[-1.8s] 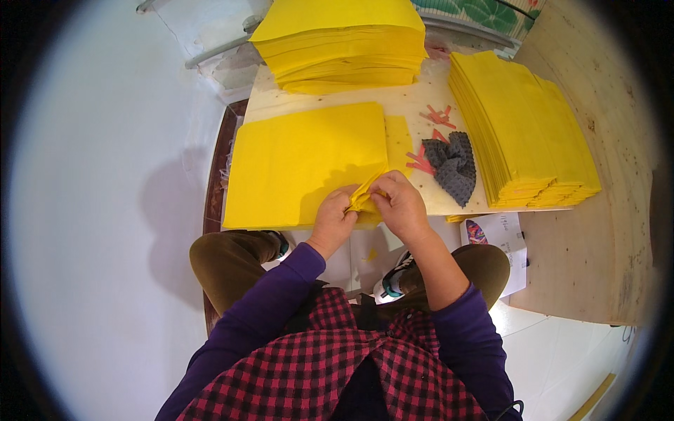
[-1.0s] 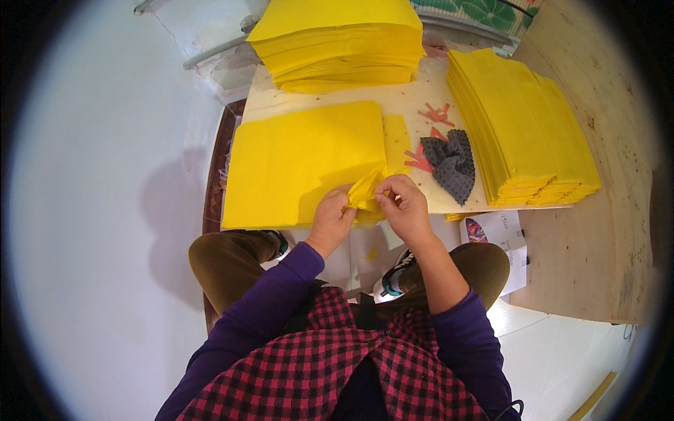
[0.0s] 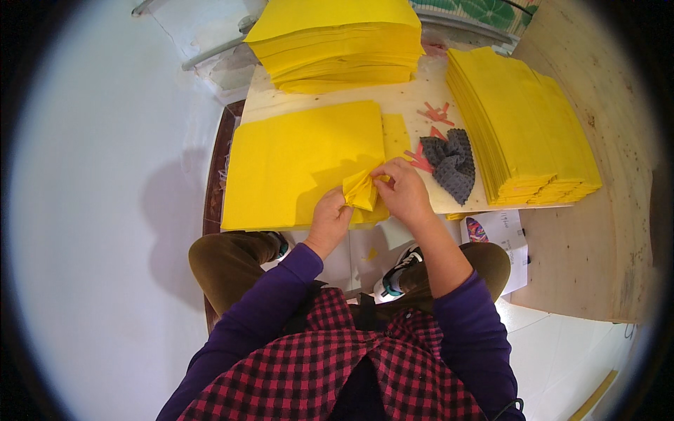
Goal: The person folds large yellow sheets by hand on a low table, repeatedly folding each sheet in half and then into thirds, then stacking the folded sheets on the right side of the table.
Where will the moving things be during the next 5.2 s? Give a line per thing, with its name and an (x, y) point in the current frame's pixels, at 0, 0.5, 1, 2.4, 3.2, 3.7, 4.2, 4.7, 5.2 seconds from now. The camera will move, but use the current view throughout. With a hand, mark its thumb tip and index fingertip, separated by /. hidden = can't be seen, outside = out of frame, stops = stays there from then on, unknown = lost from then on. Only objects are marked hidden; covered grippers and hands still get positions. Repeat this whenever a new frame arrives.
left hand: (350, 206)/(357, 192) (349, 206)/(356, 195) (352, 204)/(356, 191) (354, 204)/(360, 191) (359, 207)/(363, 191) (363, 204)/(363, 190) stops
right hand: (378, 183)/(376, 175) (377, 185)/(373, 179) (381, 183)/(379, 177) (375, 189)/(382, 175) (379, 190)/(381, 174) (382, 191)/(384, 175) (385, 196)/(381, 172) (388, 194)/(377, 168) (384, 190)/(375, 183)

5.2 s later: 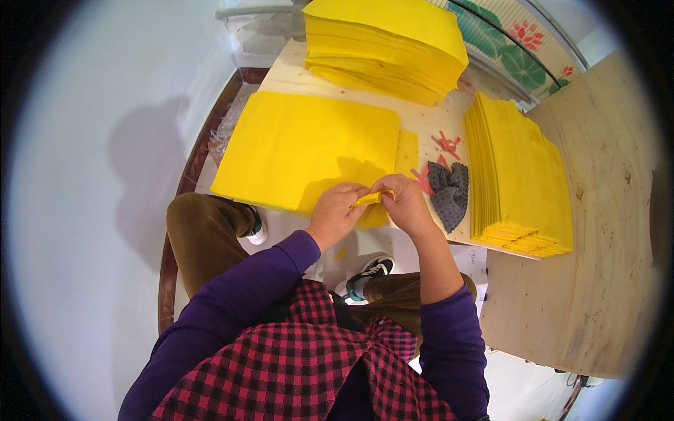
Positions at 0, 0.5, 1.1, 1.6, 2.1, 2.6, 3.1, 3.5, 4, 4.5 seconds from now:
dark gray knitted cloth: (450, 194) (450, 194) (446, 183) (445, 184) (447, 182) (446, 185) (464, 205) stops
left hand: (364, 207)/(368, 191) (365, 206)/(369, 194) (362, 206)/(366, 195) (365, 203)/(364, 195) (366, 203)/(358, 200) (365, 202)/(355, 202) (362, 203)/(360, 197) (360, 199)/(352, 198) stops
right hand: (384, 198)/(377, 189) (381, 200)/(375, 193) (439, 193)/(451, 174) (443, 196)/(449, 186) (445, 196)/(449, 193) (451, 183)/(452, 188) (417, 182)/(415, 178) unknown

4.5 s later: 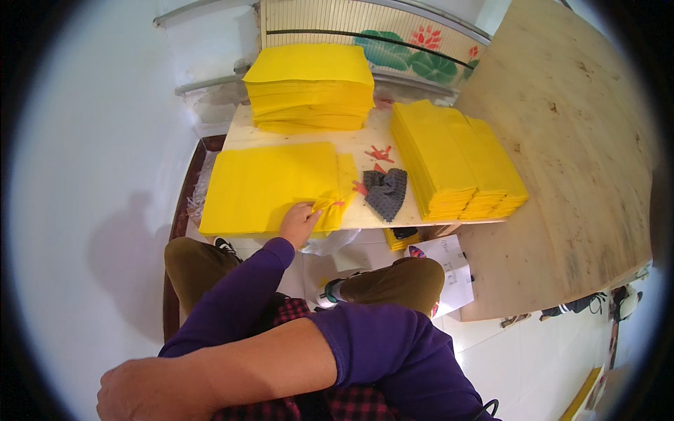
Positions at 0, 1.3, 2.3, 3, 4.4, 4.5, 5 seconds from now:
left hand: (320, 213)/(313, 216) (320, 211)/(315, 218) (323, 219)/(324, 212) (320, 232)/(323, 217) (226, 194)/(227, 188) (222, 196)/(224, 189) (218, 199)/(222, 193)

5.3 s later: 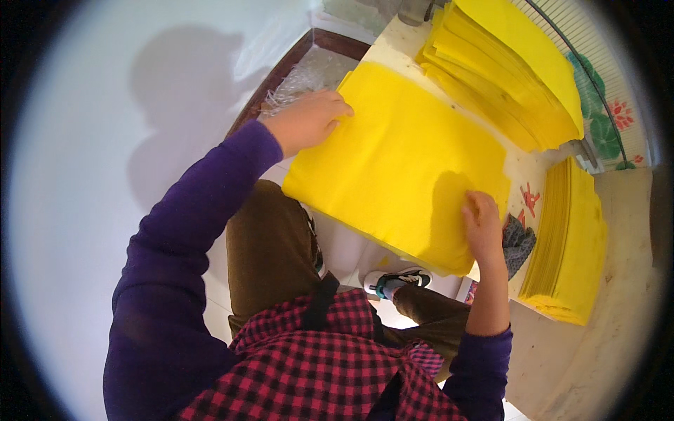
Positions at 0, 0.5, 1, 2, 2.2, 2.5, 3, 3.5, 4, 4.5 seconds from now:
large yellow sheets: (400, 166) (401, 166) (399, 166) (402, 165) (401, 166) (400, 163) (401, 162) (398, 162) (402, 160) (413, 162)
left hand: (335, 123)/(345, 118) (328, 139)/(339, 134) (324, 143)/(334, 141) (307, 157)/(324, 145) (299, 165)/(314, 150) (295, 165)/(308, 150) (296, 161)/(306, 152) (292, 160)/(298, 155) (290, 162)/(298, 155) (371, 196)/(390, 178)
right hand: (466, 211)/(470, 196) (468, 213)/(472, 199) (464, 214)/(467, 203) (472, 235)/(478, 219) (484, 268)/(489, 256) (491, 317)/(491, 315) (477, 326)/(478, 324) stops

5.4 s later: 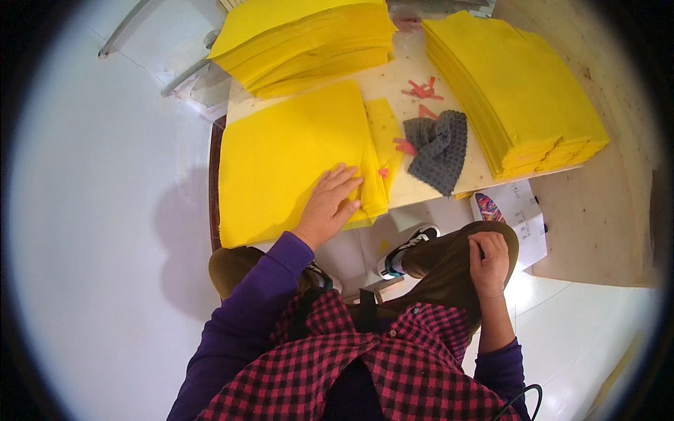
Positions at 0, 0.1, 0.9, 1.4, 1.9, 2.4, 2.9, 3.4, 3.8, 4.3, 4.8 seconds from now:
right hand: (473, 242)/(475, 239) (474, 242)/(475, 239) (474, 233)/(475, 228) (434, 160)/(438, 153) (431, 186)/(427, 183) (384, 212)/(381, 198) (370, 205)/(367, 198) (371, 197)/(374, 208) (365, 181)/(367, 196) (429, 156)/(432, 146) (435, 169)/(436, 160)

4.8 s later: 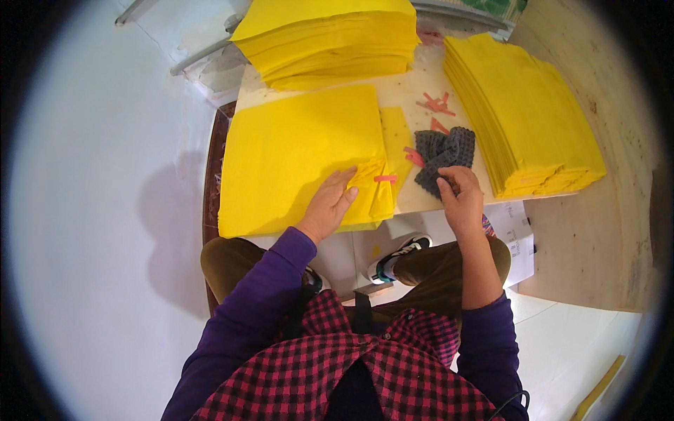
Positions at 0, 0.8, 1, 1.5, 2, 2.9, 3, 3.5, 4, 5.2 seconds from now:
left hand: (354, 189)/(353, 172) (358, 188)/(359, 172) (363, 190)/(365, 173) (370, 200)/(374, 177) (372, 199)/(376, 176) (327, 213)/(334, 188) (304, 222)/(307, 195) (301, 225)/(297, 189) (296, 209)/(305, 195) (233, 203)/(236, 200)
right hand: (441, 181)/(442, 173) (381, 183)/(372, 154) (378, 180)/(368, 161) (389, 186)/(375, 178) (385, 193)/(379, 187) (383, 187)/(383, 179) (383, 187)/(383, 178) (383, 179)/(385, 172) (384, 172)/(385, 165) (401, 169)/(401, 165)

